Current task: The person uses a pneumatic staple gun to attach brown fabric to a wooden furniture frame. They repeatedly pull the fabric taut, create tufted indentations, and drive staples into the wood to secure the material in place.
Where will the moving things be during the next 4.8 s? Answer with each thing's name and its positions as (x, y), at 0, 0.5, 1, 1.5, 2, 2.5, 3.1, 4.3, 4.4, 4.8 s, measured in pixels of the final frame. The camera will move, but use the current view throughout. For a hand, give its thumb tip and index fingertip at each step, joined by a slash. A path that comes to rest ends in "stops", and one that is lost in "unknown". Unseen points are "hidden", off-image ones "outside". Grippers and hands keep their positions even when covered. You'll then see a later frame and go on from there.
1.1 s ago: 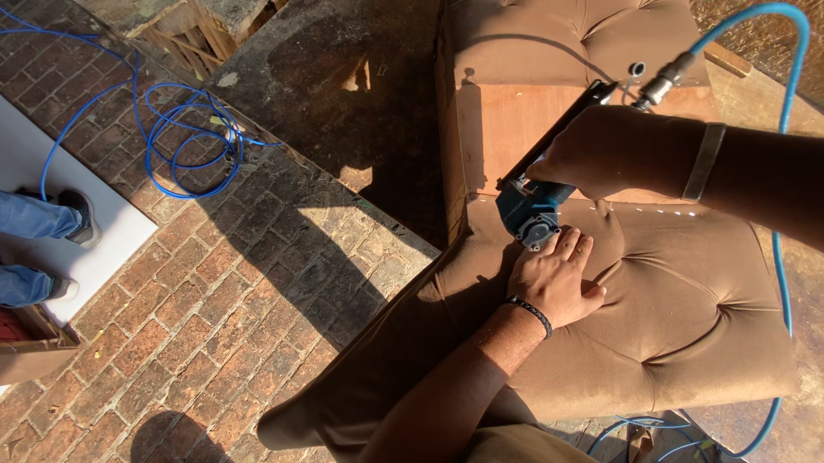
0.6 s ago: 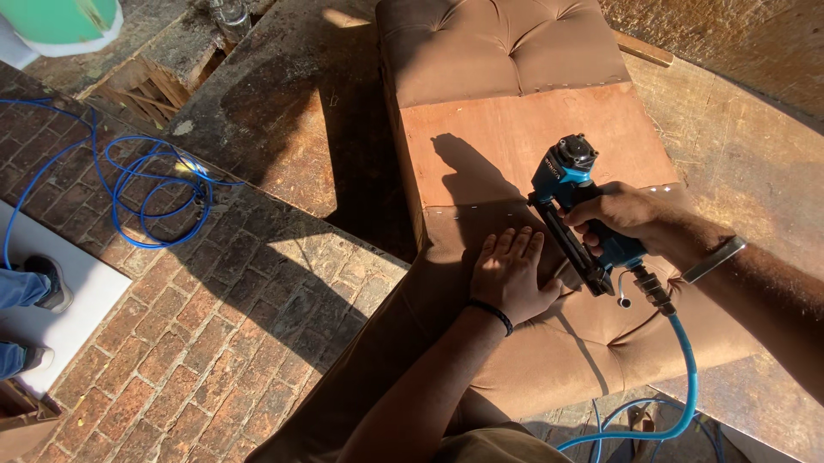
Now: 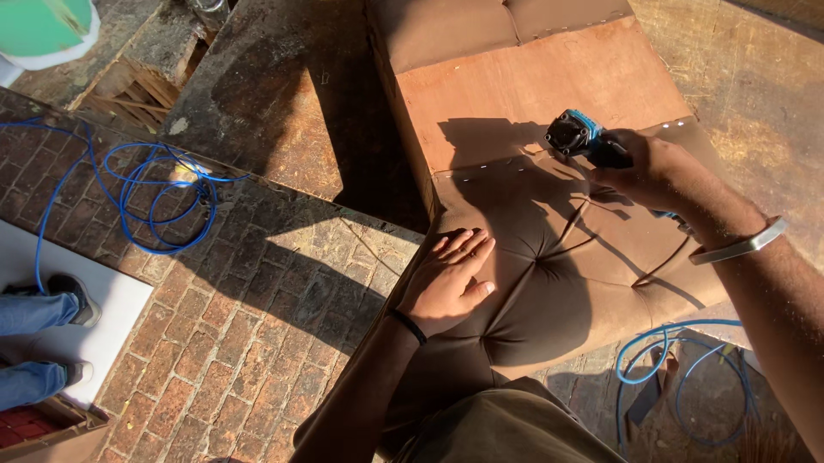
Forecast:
blue pneumatic staple gun: (605, 154) (638, 236) stops
brown tufted upholstery fabric: (528, 277) (535, 279) (530, 279) (538, 282) (541, 278) (522, 284) (517, 281) (479, 343) (478, 343) (497, 337)
left hand: (487, 285)/(489, 239) (480, 265)/(481, 233) (477, 246)/(473, 246) (501, 267)/(497, 257) (479, 251)/(477, 253) (427, 237)/(428, 218) (411, 278)/(414, 252) (341, 437)/(346, 419) (342, 446)/(351, 430) (402, 399)/(409, 369)
right hand: (597, 182)/(606, 156) (505, 273)/(522, 246) (498, 259)/(502, 257) (520, 278)/(527, 264) (570, 279)/(573, 264) (482, 301)/(530, 253) (423, 356)/(437, 310) (354, 423)/(417, 391) (330, 454)/(388, 413) (417, 415)/(435, 401)

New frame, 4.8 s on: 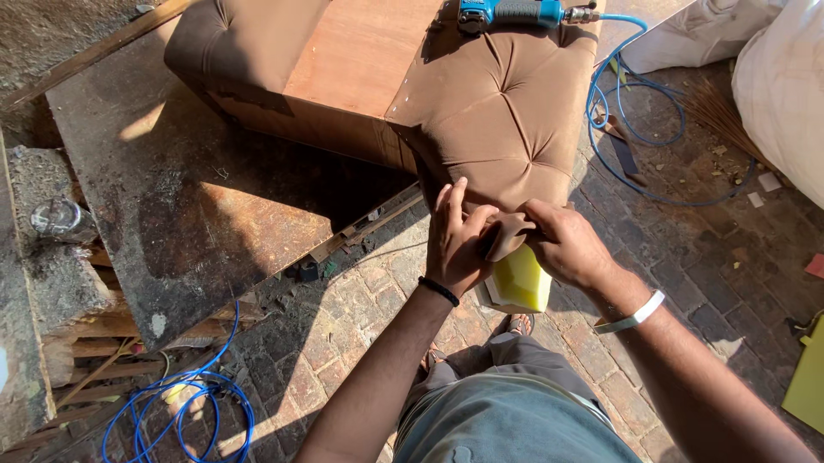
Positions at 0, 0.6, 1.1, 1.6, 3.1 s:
brown tufted upholstery fabric: (509, 129) (501, 110) (503, 124) (513, 147) (523, 99)
left hand: (507, 235)/(488, 214) (487, 200)/(482, 183) (483, 225)/(479, 221) (475, 258)/(489, 254) (448, 223)/(436, 207)
right hand: (525, 239)/(524, 218) (516, 217)/(498, 197) (525, 247)/(496, 223) (563, 292)/(541, 264) (587, 114)/(599, 62)

